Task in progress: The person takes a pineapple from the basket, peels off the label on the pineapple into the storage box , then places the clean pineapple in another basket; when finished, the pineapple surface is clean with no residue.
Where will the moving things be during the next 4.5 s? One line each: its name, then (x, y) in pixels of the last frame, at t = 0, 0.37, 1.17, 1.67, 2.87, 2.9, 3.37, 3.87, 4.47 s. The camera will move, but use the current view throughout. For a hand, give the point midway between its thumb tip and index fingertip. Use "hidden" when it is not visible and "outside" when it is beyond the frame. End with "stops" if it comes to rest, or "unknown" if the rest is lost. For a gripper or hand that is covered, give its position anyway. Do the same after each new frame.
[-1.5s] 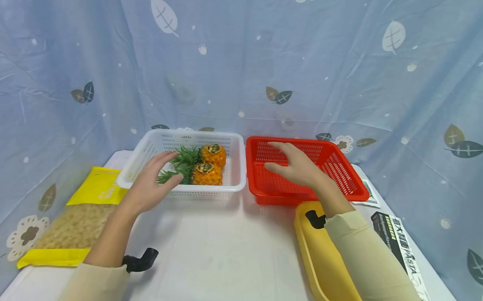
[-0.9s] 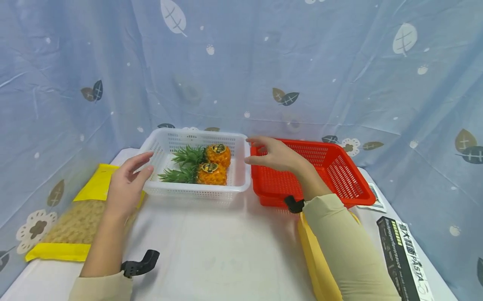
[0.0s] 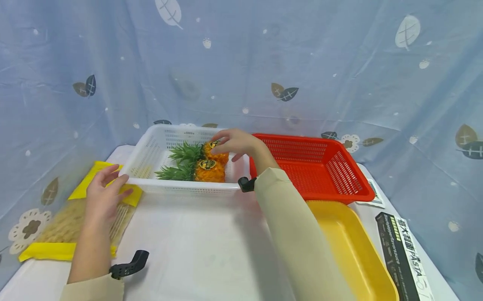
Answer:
right hand: (210, 147) (208, 150) (209, 162) (210, 167) (206, 169) (206, 169) (206, 169) (207, 168) (206, 164)

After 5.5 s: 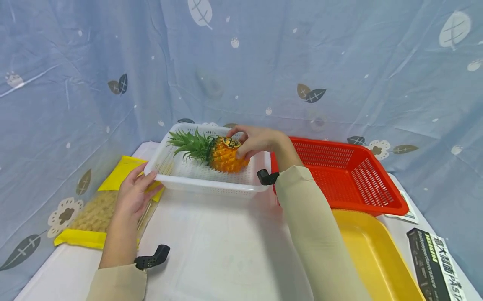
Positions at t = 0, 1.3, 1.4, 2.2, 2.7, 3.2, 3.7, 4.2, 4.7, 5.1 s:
small orange pineapple with green crown: (217, 154) (224, 179) (225, 183) (244, 223) (247, 235) stops
round black and gold label sticker: (231, 143) (239, 167) (240, 170) (256, 208) (258, 220) (259, 224) (262, 227) stops
left hand: (152, 166) (151, 166) (152, 166) (151, 167) (150, 167) (150, 167) (150, 167) (145, 166) (152, 154) (216, 193)
right hand: (232, 148) (242, 171) (244, 174) (263, 213) (264, 227) (265, 230) (266, 235) (266, 235) (267, 233) (267, 232)

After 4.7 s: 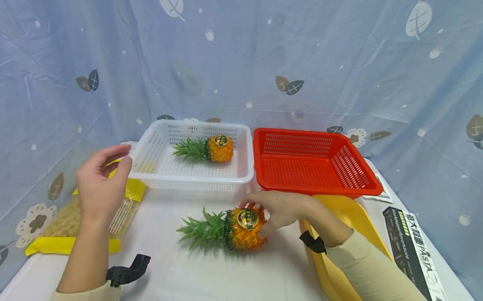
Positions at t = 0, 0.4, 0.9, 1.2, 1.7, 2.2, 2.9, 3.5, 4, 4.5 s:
left hand: (129, 152) (198, 188) (231, 215) (234, 223) (235, 225) stops
right hand: (252, 223) (253, 222) (254, 218) (249, 215) (250, 218) (250, 217) (249, 215) (250, 212) (249, 211) (250, 207)

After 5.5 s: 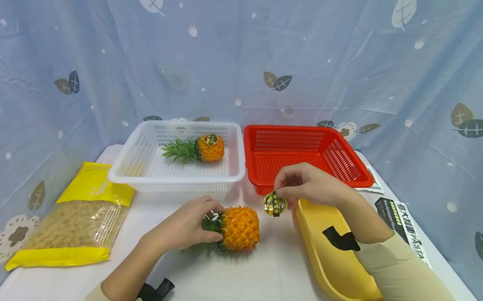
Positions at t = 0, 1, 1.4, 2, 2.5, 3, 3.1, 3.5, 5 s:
round black and gold label sticker: (275, 204) (315, 207) (318, 220) (314, 218) stops
right hand: (278, 195) (321, 201) (324, 213) (316, 214) (317, 215) (315, 217) (315, 219) (320, 218) (262, 198)

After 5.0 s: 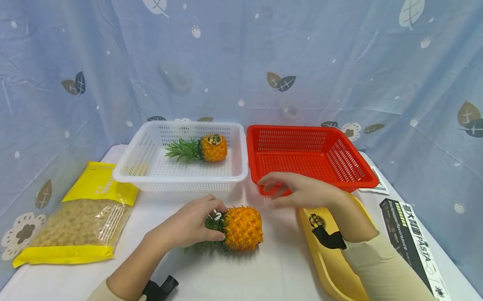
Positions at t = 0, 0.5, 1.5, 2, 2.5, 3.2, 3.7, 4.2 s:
small orange pineapple with green crown: (233, 229) (233, 228) (233, 228) (238, 224) (251, 212) (279, 168) (292, 149) (294, 144)
left hand: (227, 227) (227, 227) (228, 226) (228, 220) (214, 197) (185, 181) (160, 173) (137, 168)
right hand: (265, 198) (251, 207) (246, 225) (253, 218) (272, 203) (298, 160) (310, 143) (312, 139)

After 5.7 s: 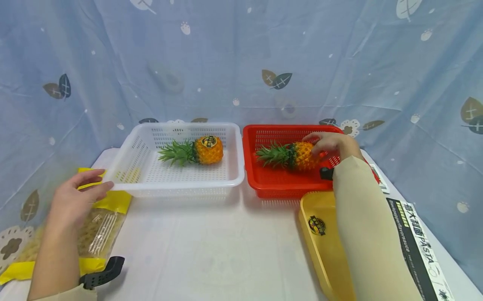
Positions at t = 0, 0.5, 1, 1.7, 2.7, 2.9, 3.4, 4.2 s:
right hand: (309, 148) (311, 147) (312, 144) (317, 140) (280, 121) (271, 120) (254, 119) (223, 125)

